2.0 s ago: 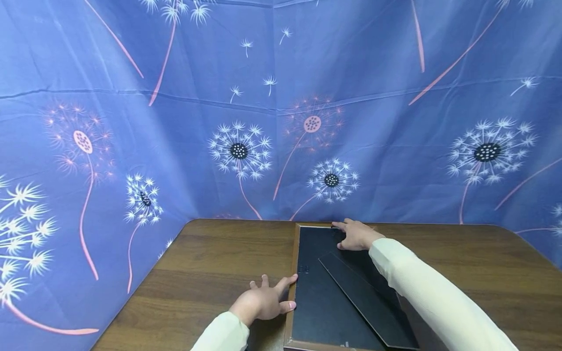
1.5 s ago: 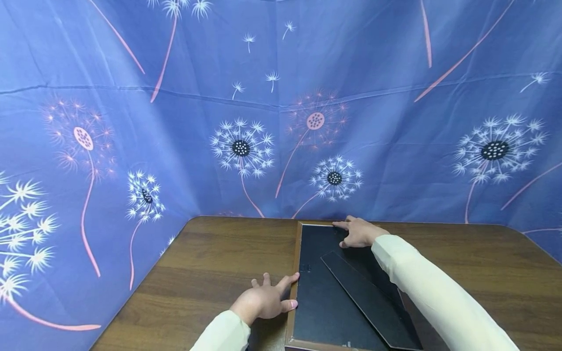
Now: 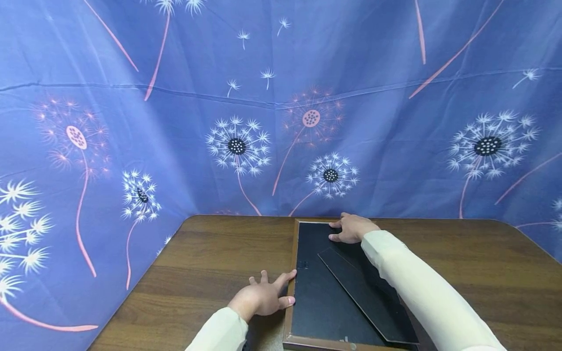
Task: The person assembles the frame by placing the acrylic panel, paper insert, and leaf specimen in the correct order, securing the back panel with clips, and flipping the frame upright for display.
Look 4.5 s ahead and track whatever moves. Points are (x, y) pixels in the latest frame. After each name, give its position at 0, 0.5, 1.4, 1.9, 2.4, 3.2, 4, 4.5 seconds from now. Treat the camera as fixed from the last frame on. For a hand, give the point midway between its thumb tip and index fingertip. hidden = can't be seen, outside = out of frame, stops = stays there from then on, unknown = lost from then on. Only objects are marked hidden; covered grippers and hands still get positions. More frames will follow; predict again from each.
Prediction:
right hand: (337, 235) (337, 235) (320, 241) (309, 250) (308, 253) stops

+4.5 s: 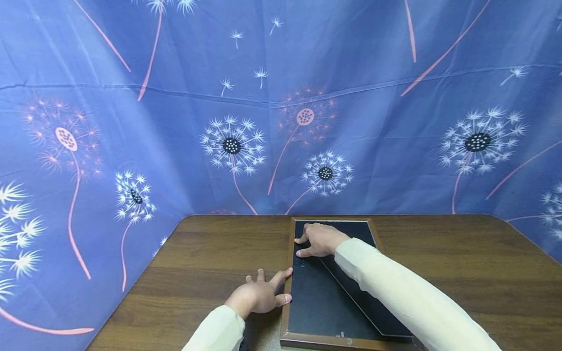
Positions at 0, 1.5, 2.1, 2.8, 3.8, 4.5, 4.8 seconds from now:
right hand: (302, 252) (317, 271) (308, 289) (305, 281) stops

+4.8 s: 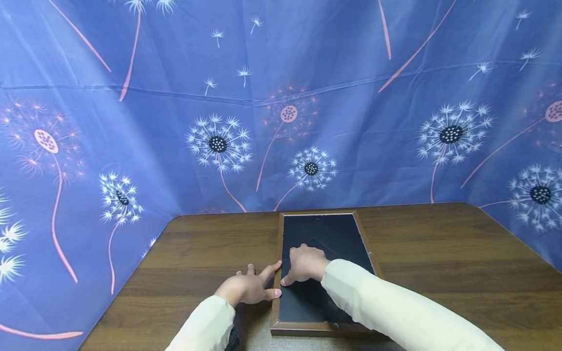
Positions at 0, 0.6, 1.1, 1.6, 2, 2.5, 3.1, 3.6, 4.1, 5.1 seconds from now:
wooden picture frame with black back and stand: (328, 267) (328, 267) (328, 267) (328, 267) (331, 267) (339, 267) stops
left hand: (285, 280) (284, 280) (285, 281) (285, 281) (287, 280) (296, 280) (296, 283) (294, 285) (294, 277) (299, 270)
right hand: (294, 275) (314, 253) (360, 242) (366, 253) (368, 254) (375, 253) (376, 254) (376, 256) (383, 245) (376, 248)

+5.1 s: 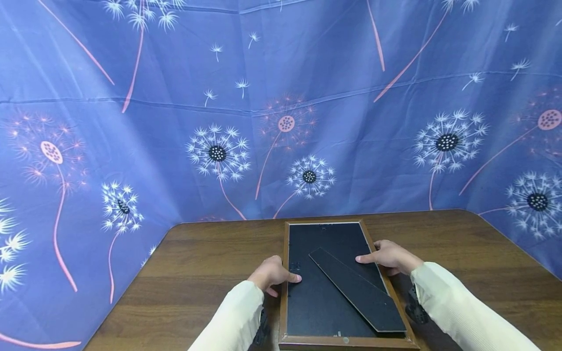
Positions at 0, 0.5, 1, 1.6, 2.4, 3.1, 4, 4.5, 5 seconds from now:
wooden picture frame with black back and stand: (336, 277) (336, 277) (335, 278) (335, 268) (334, 245) (329, 228) (331, 215) stops
left hand: (297, 277) (297, 278) (295, 279) (297, 275) (295, 244) (289, 227) (289, 220) (288, 220) (285, 205)
right hand: (374, 255) (374, 256) (374, 257) (376, 243) (380, 218) (379, 201) (386, 194) stops

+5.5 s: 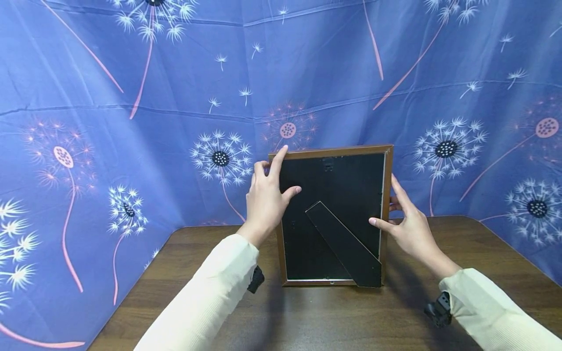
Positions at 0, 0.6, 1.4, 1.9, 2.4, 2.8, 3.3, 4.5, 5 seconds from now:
wooden picture frame with black back and stand: (332, 218) (331, 218) (329, 210) (329, 207) (329, 208) (330, 208) (332, 208) (337, 207) (340, 210)
left hand: (298, 166) (298, 164) (295, 164) (294, 163) (295, 163) (295, 166) (295, 169) (302, 186) (303, 194)
right hand: (389, 198) (387, 198) (385, 193) (386, 194) (361, 237) (358, 248) (360, 262) (356, 277) (354, 286)

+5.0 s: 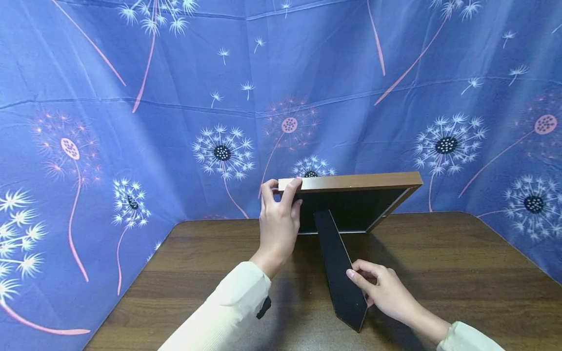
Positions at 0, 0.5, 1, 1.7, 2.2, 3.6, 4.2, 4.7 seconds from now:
left hand: (305, 189) (304, 192) (302, 194) (279, 187) (285, 194) (294, 203) (303, 211) (311, 219)
right hand: (353, 278) (352, 280) (358, 269) (424, 203) (416, 187) (412, 172) (405, 175) (404, 176)

